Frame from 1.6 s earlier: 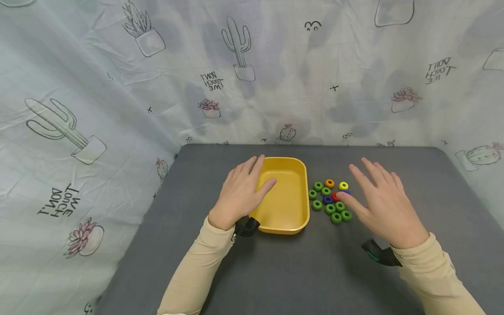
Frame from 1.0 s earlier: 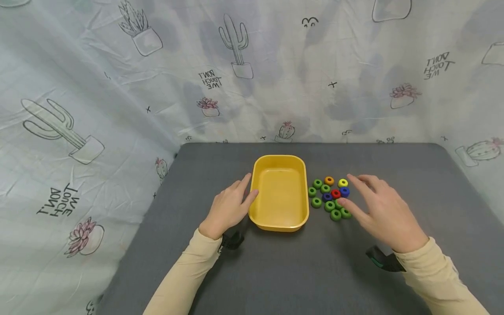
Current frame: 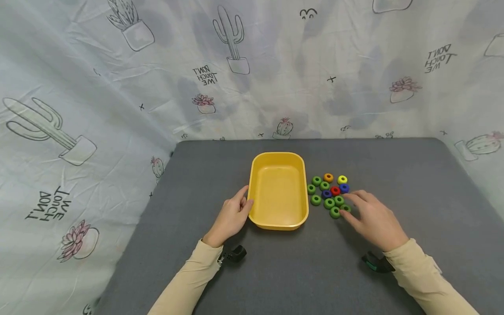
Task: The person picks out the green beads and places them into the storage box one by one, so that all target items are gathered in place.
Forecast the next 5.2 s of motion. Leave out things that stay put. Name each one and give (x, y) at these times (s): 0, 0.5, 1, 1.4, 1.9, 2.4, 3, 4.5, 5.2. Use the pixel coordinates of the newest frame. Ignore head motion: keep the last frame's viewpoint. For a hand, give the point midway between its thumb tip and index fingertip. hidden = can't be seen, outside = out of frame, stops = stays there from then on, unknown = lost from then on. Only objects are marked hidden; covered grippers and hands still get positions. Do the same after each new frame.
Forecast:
green ring bead: (345, 209) (345, 209) (345, 209) (345, 209) (344, 206) (321, 190) (288, 178) (263, 177) (265, 177)
right hand: (340, 207) (340, 211) (341, 213) (342, 213) (340, 208) (318, 193) (284, 182) (260, 176) (267, 177)

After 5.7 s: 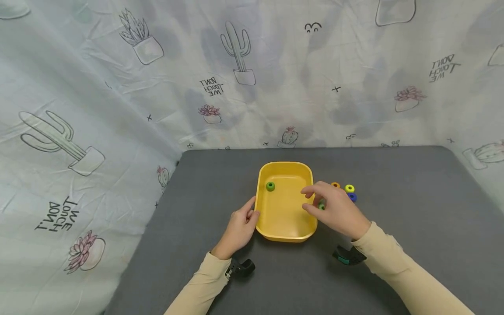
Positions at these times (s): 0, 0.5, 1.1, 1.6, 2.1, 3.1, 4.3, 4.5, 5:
green ring bead: (342, 221) (342, 221) (342, 221) (342, 221) (344, 220) (343, 219) (320, 193) (311, 187) (294, 180)
right hand: (301, 203) (330, 210) (345, 216) (341, 222) (341, 223) (340, 223) (316, 196) (307, 190) (291, 183)

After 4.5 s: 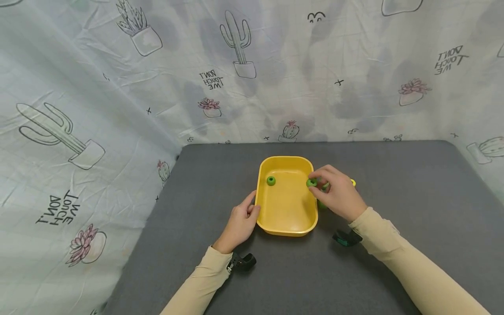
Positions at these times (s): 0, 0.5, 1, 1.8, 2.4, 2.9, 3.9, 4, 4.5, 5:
green ring bead: (312, 183) (295, 176) (283, 173) (281, 178) stops
right hand: (308, 186) (291, 179) (279, 175) (276, 180) (275, 181) (279, 176) (320, 191) (325, 194) (337, 203) (334, 212)

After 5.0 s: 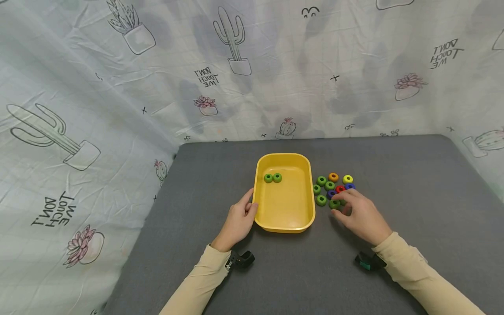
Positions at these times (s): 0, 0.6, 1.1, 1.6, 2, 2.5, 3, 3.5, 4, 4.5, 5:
green ring bead: (335, 204) (335, 210) (334, 210) (333, 209) (331, 205) (316, 191) (296, 181) (284, 178) (274, 176) (268, 180) (267, 183)
right hand: (331, 208) (330, 213) (331, 214) (329, 212) (327, 209) (312, 195) (293, 184) (280, 181) (269, 180) (265, 182) (263, 185)

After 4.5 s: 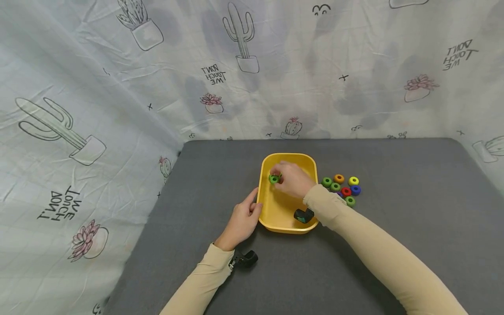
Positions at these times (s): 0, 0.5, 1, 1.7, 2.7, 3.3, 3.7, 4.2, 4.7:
right hand: (270, 182) (268, 185) (269, 187) (276, 179) (324, 186) (346, 198) (346, 202) stops

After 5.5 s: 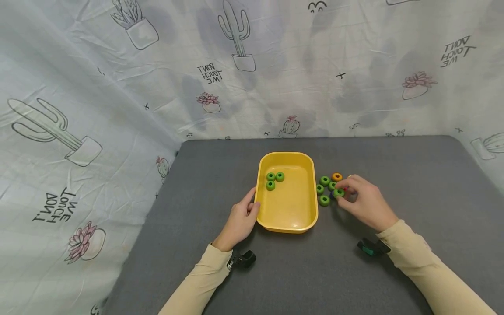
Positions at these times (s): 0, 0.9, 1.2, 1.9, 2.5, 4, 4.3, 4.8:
green ring bead: (339, 193) (305, 180) (295, 178) (280, 177) (279, 182) stops
right hand: (335, 195) (302, 183) (291, 180) (275, 179) (274, 184) (299, 174) (310, 180) (320, 192)

